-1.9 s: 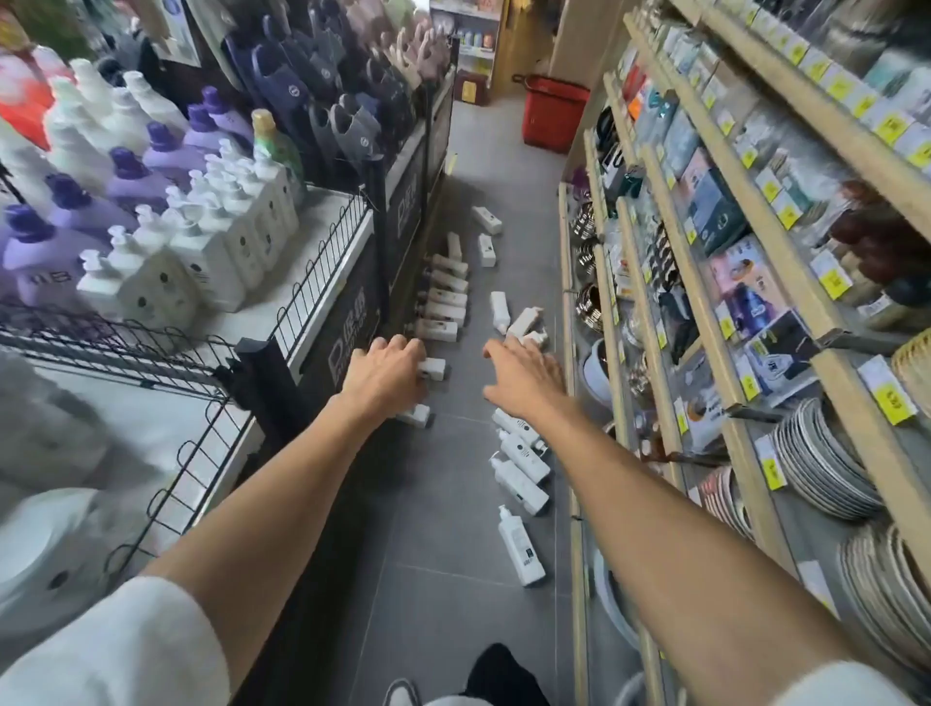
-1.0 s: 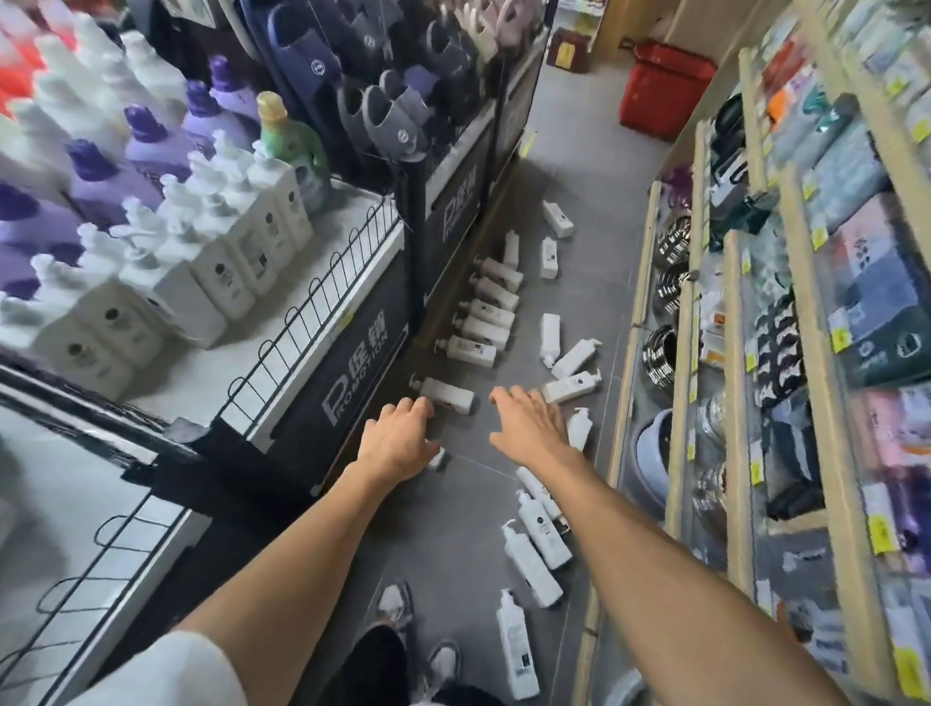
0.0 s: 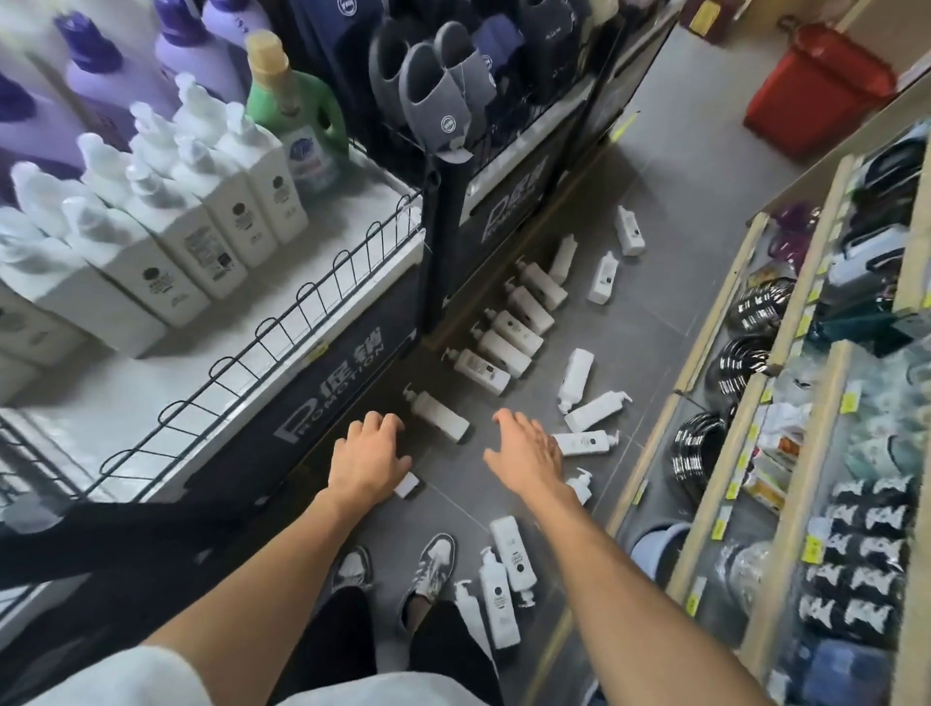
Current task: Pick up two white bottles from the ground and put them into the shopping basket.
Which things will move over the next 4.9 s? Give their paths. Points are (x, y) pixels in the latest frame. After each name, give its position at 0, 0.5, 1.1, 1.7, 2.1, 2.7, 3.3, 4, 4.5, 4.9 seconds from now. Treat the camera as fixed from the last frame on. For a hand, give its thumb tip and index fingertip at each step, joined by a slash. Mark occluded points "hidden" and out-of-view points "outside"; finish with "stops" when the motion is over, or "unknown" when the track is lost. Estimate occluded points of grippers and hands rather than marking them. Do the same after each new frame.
white pump bottle: (403, 482) (403, 482) (403, 482) (403, 482) (387, 472) (385, 473) (391, 430) (375, 378) (302, 403) (157, 467)
white pump bottle: (438, 416) (438, 416) (438, 416) (438, 416) (438, 416) (436, 415) (439, 400) (473, 357) (419, 399) (359, 374)
left hand: (410, 453)/(398, 422) (398, 416)/(386, 390) (394, 432)/(375, 422) (388, 453)/(373, 460) (397, 450)/(373, 464) (392, 454)/(363, 462) (404, 413)/(377, 416) (399, 369)/(348, 356) (322, 410)/(263, 370) (192, 463)/(97, 457)
right hand: (487, 446)/(496, 418) (465, 408)/(473, 384) (449, 414)/(457, 398) (435, 416)/(442, 402) (431, 419)/(438, 402) (428, 425)/(436, 404) (435, 410)/(449, 389) (452, 369)/(494, 336) (377, 425)/(440, 367) (328, 414)/(374, 335)

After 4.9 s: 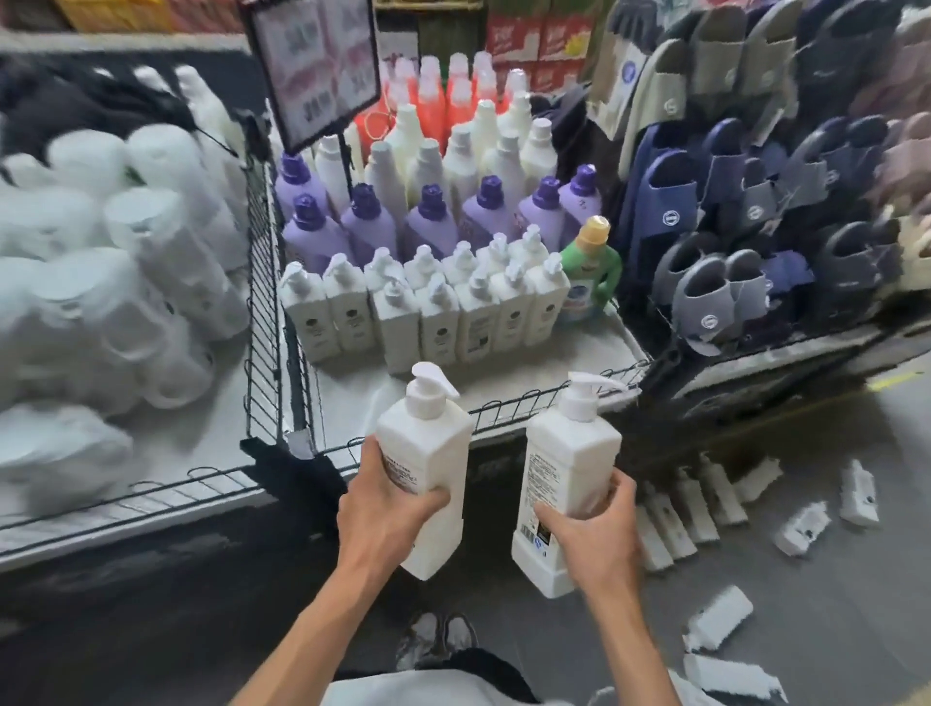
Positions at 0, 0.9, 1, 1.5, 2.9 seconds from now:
white pump bottle: (422, 480) outside outside outside outside
white pump bottle: (564, 492) (114, 580) (13, 635) outside outside
left hand: (452, 494)/(402, 455) outside outside outside outside
right hand: (534, 511)/(596, 470) (12, 688)/(74, 565) outside outside outside

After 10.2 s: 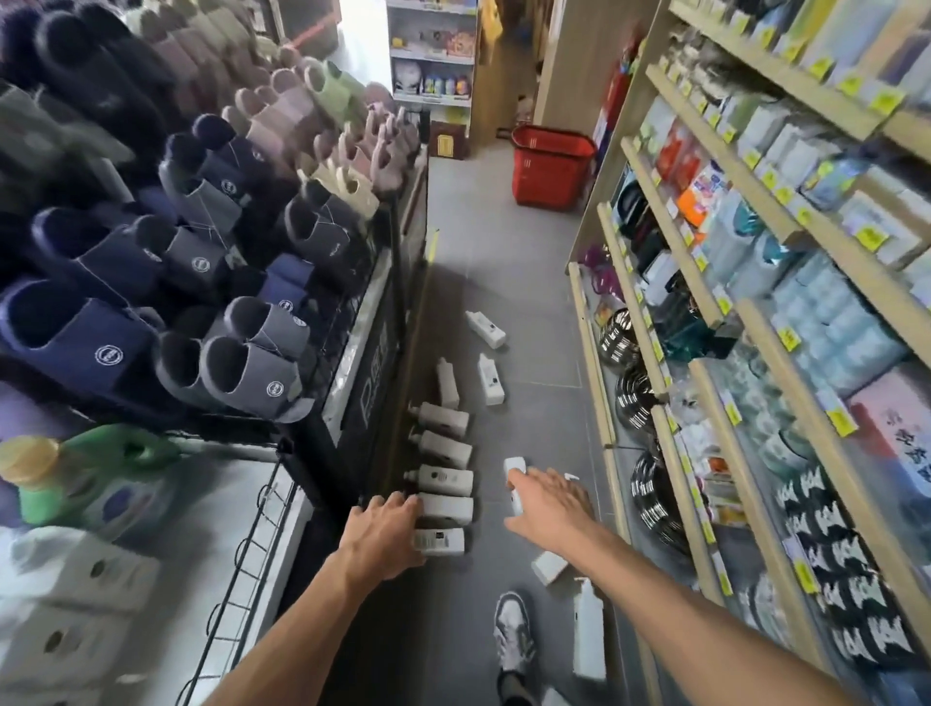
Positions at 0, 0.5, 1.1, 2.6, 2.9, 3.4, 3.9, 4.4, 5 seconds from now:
white pump bottle: (436, 542) (436, 542) (436, 542) (436, 542) (430, 539) (432, 544) (426, 525) (435, 472) (427, 389)
white pump bottle: (444, 509) (444, 509) (444, 509) (444, 509) (434, 504) (440, 508) (445, 486) (474, 426) (507, 365)
left hand: (425, 549)/(420, 496) (456, 446)/(441, 421) (437, 466)/(419, 444) (427, 525)/(424, 542) (430, 520)/(416, 550) (428, 527)/(411, 558) (427, 508)/(411, 529) (445, 458)/(418, 470) (445, 380)/(405, 383)
right hand: (507, 513)/(513, 484) (514, 400)/(512, 384) (487, 420)/(484, 407) (451, 497)/(450, 484) (437, 508)/(435, 486) (443, 520)/(437, 495) (454, 492)/(449, 469) (478, 437)/(481, 411) (496, 372)/(519, 351)

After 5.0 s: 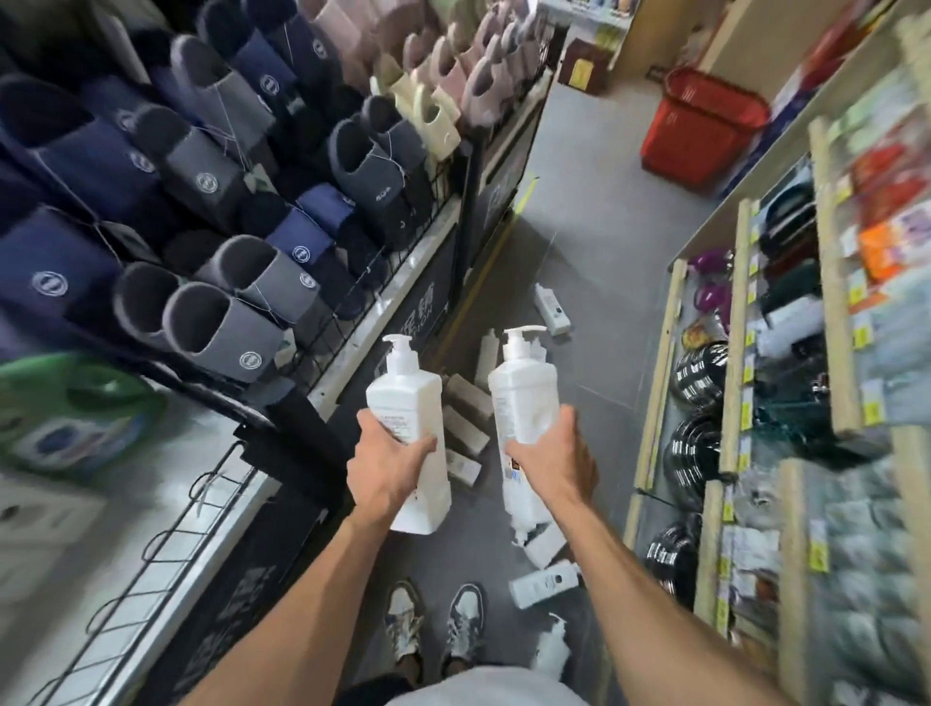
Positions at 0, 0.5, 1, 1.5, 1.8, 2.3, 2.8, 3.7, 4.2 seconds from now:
white pump bottle: (409, 443) (367, 444) (245, 498) outside outside hidden hidden hidden hidden
white pump bottle: (529, 434) (513, 427) (413, 391) (132, 493) outside outside hidden hidden hidden
left hand: (435, 438)/(385, 423) (392, 456)/(337, 418) (283, 494)/(202, 489) outside outside unknown
right hand: (508, 445)/(550, 424) (488, 437)/(545, 409) (392, 409)/(436, 361) (95, 536)/(144, 433) outside outside unknown

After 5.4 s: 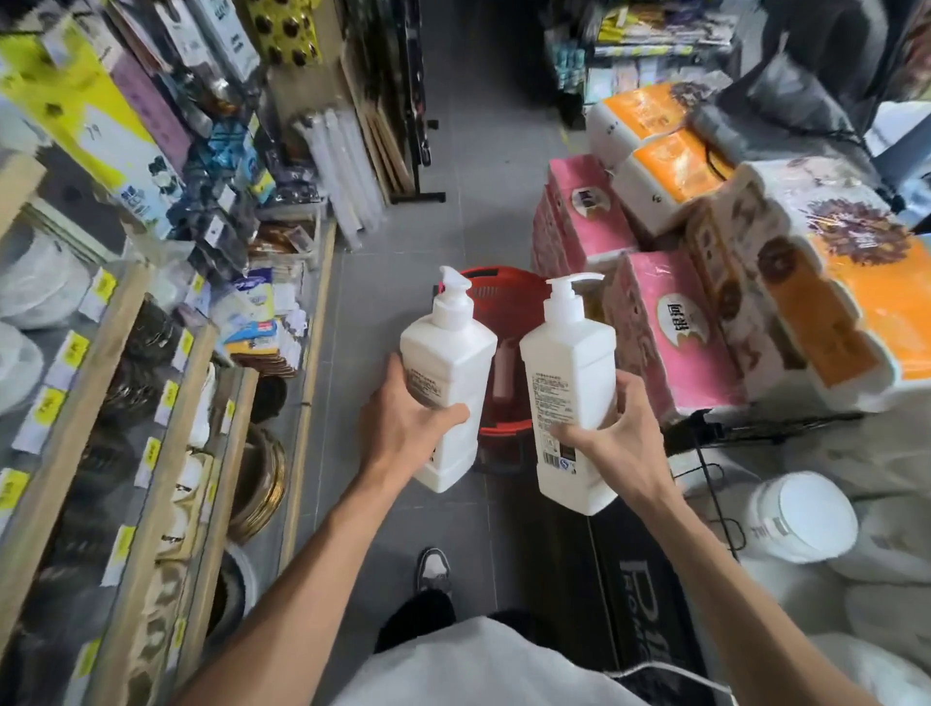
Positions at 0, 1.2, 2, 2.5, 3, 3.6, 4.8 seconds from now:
white pump bottle: (445, 392) (481, 229) (470, 300) (470, 337) (471, 358) (471, 363) (495, 295)
white pump bottle: (570, 406) (545, 246) (511, 303) (506, 336) (503, 351) (506, 357) (524, 286)
left hand: (469, 412)/(427, 370) (491, 242)/(473, 215) (479, 304)/(464, 293) (481, 336)/(464, 327) (482, 351)/(462, 347) (484, 355)/(460, 349) (510, 290)/(523, 268)
right hand: (555, 432)/(601, 382) (532, 268)/(571, 251) (499, 315)/(529, 307) (497, 346)/(521, 339) (496, 358)/(514, 352) (498, 363)/(515, 360) (545, 280)/(556, 269)

